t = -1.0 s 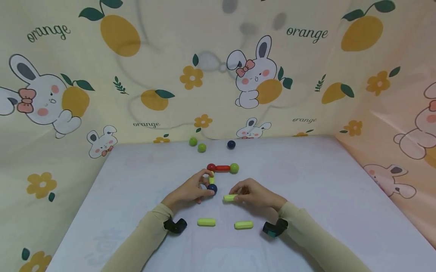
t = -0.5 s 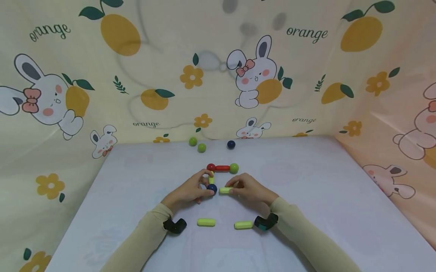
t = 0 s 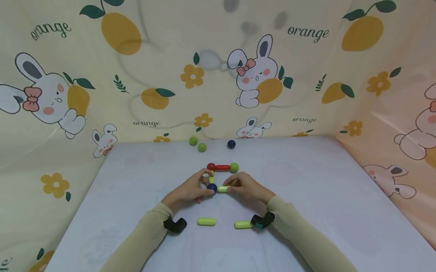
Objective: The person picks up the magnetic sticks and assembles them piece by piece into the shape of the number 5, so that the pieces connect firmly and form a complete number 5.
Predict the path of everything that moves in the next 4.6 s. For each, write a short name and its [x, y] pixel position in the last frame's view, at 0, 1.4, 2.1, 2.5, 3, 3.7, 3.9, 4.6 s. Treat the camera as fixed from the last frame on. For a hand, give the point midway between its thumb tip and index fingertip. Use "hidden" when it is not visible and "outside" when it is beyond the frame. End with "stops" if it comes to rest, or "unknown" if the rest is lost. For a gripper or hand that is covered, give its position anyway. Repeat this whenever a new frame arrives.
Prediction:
right hand: [229, 188] [229, 185] [235, 182] [239, 172] [238, 153] [235, 143] [234, 145] [239, 151]

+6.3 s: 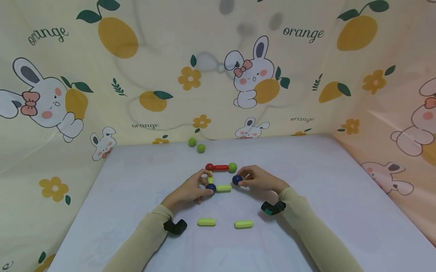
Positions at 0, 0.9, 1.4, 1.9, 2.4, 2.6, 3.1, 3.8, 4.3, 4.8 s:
yellow-green magnetic stick: [223, 188] [223, 188] [220, 186] [213, 182] stops
dark blue magnetic ball: [237, 180] [236, 187] [232, 186] [226, 181] stops
yellow-green magnetic stick: [244, 224] [244, 224] [244, 224] [244, 224] [244, 224] [243, 224] [232, 206] [226, 195] stops
magnetic stick and ball assembly: [211, 178] [211, 178] [207, 177] [201, 174] stops
left hand: [217, 184] [217, 184] [213, 183] [207, 179] stops
right hand: [241, 181] [240, 185] [241, 183] [239, 204] [245, 223] [245, 226] [236, 207] [230, 195] [231, 192] [232, 191]

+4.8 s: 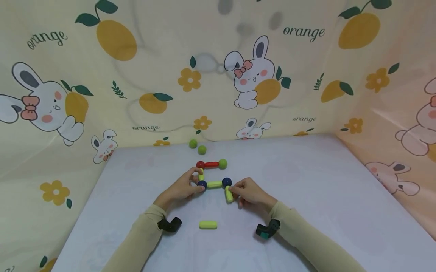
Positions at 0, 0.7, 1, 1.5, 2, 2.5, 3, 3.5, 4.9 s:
green magnetic ball: [202, 150] [202, 150] [202, 150] [202, 150] [202, 150] [202, 150] [202, 150] [203, 149] [211, 180]
left hand: [208, 181] [208, 181] [208, 180] [208, 181] [208, 181] [207, 179] [204, 156] [209, 149] [218, 182]
right hand: [234, 193] [236, 184] [234, 179] stops

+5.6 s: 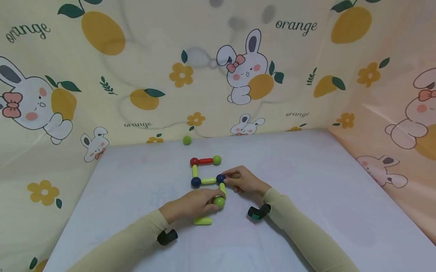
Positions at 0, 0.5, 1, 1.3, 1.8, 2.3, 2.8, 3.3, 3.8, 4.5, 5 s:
yellow-green magnetic stick: [203, 221] [203, 221] [203, 221] [203, 221] [203, 221] [203, 221] [203, 221] [202, 219] [208, 204] stops
left hand: [226, 203] [232, 204] [233, 203] [232, 202] [224, 200] [216, 197] [209, 210] [208, 219] [214, 205] stops
right hand: [227, 178] [227, 177] [227, 178] [228, 177] [230, 178] [230, 185] [230, 198] stops

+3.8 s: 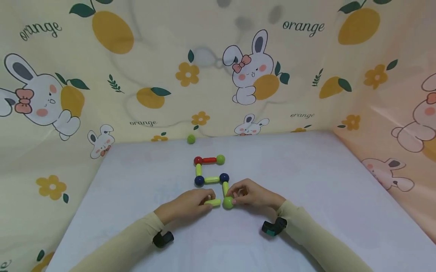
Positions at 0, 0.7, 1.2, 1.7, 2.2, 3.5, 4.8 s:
green magnetic ball: [191, 139] [191, 139] [191, 139] [191, 139] [191, 139] [186, 145] [180, 161]
left hand: [217, 204] [219, 205] [218, 202] [205, 167] [195, 145] [193, 145] [189, 163]

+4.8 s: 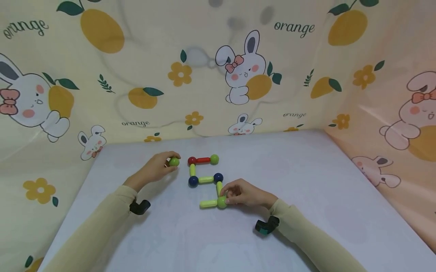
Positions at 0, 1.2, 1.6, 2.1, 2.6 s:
green magnetic ball: [174, 162] [186, 191] [193, 200] [195, 202] [195, 204]
left hand: [183, 163] [195, 193] [201, 202] [203, 204] [204, 206]

